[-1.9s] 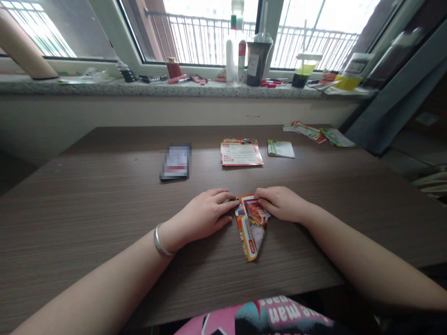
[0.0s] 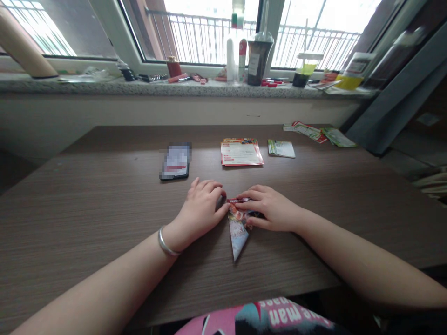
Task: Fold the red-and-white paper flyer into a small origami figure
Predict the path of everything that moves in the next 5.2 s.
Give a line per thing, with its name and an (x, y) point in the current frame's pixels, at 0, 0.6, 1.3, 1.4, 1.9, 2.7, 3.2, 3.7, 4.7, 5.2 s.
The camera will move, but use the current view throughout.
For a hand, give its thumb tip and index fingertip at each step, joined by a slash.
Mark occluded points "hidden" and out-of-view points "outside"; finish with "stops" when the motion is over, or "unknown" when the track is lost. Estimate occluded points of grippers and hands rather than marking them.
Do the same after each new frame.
red-and-white paper flyer: (240, 226) (235, 224) (236, 226) (235, 226) (236, 226) (234, 218) (235, 215) (235, 215) (232, 212) (225, 216)
left hand: (229, 204)/(226, 198) (230, 206)/(223, 200) (229, 204)/(224, 204) (228, 204)/(224, 201) (228, 205)/(222, 204) (233, 200)/(232, 199) (235, 200)/(235, 200) (234, 199)/(233, 204) (229, 194)/(227, 200) (223, 192)/(221, 197)
right hand: (245, 222)/(234, 208) (242, 224)/(231, 208) (242, 226)/(232, 212) (242, 226)/(232, 212) (242, 226)/(231, 212) (245, 204)/(243, 207) (244, 203)/(243, 206) (244, 203)/(241, 205) (244, 203)/(236, 197) (239, 220)/(226, 209)

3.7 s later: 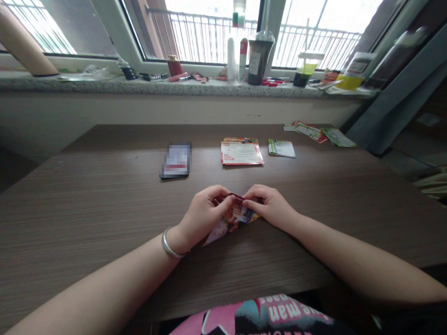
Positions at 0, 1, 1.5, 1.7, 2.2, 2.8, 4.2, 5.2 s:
red-and-white paper flyer: (235, 214) (232, 211) (225, 215) (224, 215) (225, 211) (225, 206) (237, 186) (237, 187)
left hand: (234, 198)/(233, 203) (229, 193)/(227, 199) (223, 191)/(221, 197) (224, 191)/(220, 197) (223, 191)/(220, 196) (220, 189)/(217, 194) (230, 205)/(238, 199) (229, 212)/(241, 201)
right hand: (244, 202)/(241, 204) (244, 203)/(236, 196) (239, 219)/(226, 208) (238, 219)/(226, 209) (239, 220)/(231, 216) (241, 224)/(233, 221) (246, 208)/(240, 203) (247, 207)/(241, 203)

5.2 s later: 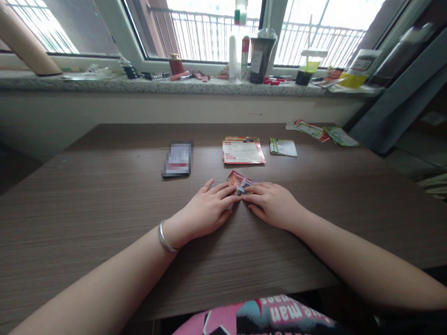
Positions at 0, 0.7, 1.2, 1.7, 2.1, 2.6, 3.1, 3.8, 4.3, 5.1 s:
left hand: (230, 209)/(242, 199) (232, 208)/(242, 200) (231, 208)/(241, 201) (229, 210)/(239, 202) (229, 209)/(242, 198) (233, 210)/(246, 196) (218, 207)/(231, 201) (200, 207)/(211, 209) (205, 197)/(213, 193) (215, 202)/(210, 203)
right hand: (249, 204)/(242, 200) (256, 200)/(255, 201) (269, 196)/(265, 198) (276, 192)/(273, 195) (255, 200)/(249, 197) (253, 202)/(246, 198) (252, 203)/(246, 199) (256, 204)/(250, 200) (257, 203)/(251, 200) (269, 192)/(271, 195)

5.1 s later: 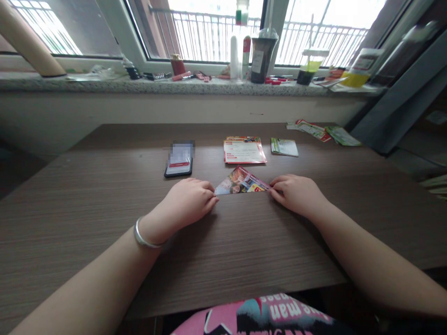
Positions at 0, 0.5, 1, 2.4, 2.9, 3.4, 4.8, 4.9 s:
red-and-white paper flyer: (241, 182) (241, 184) (240, 184) (241, 188) (240, 193) (238, 191) stops
left hand: (216, 198)/(211, 200) (214, 193)/(208, 193) (220, 195)/(220, 183) (225, 200)/(236, 198) (230, 208)/(238, 202) (230, 215)/(231, 210) (225, 193)/(221, 198) (226, 194)/(221, 197)
right hand: (270, 189)/(272, 192) (269, 188)/(275, 188) (264, 193)/(258, 184) (261, 202)/(261, 203) (260, 205)/(262, 205) (256, 205)/(257, 207) (254, 201)/(249, 201) (254, 199)/(249, 200)

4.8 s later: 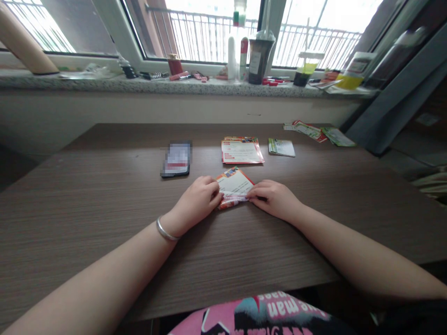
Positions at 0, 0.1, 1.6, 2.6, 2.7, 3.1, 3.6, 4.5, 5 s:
left hand: (224, 193)/(220, 197) (224, 194)/(220, 196) (231, 202)/(230, 199) (229, 201)/(232, 194) (227, 201)/(231, 194) (221, 200)/(232, 191) (227, 202)/(232, 191) (233, 204)/(237, 192) (230, 207)/(238, 195)

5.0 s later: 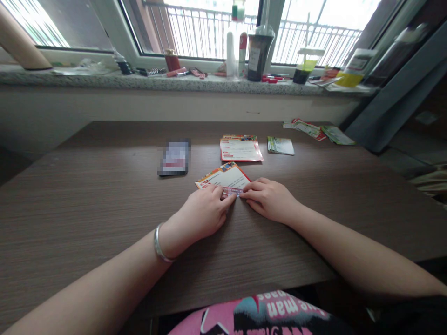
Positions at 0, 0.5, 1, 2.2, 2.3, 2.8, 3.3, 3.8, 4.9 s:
right hand: (247, 200)/(241, 198) (253, 198)/(253, 199) (264, 195)/(263, 198) (249, 201)/(243, 199) (251, 199)/(246, 199) (262, 197)/(259, 199) (266, 193)/(264, 196) (252, 201)/(243, 199) (266, 194)/(263, 200)

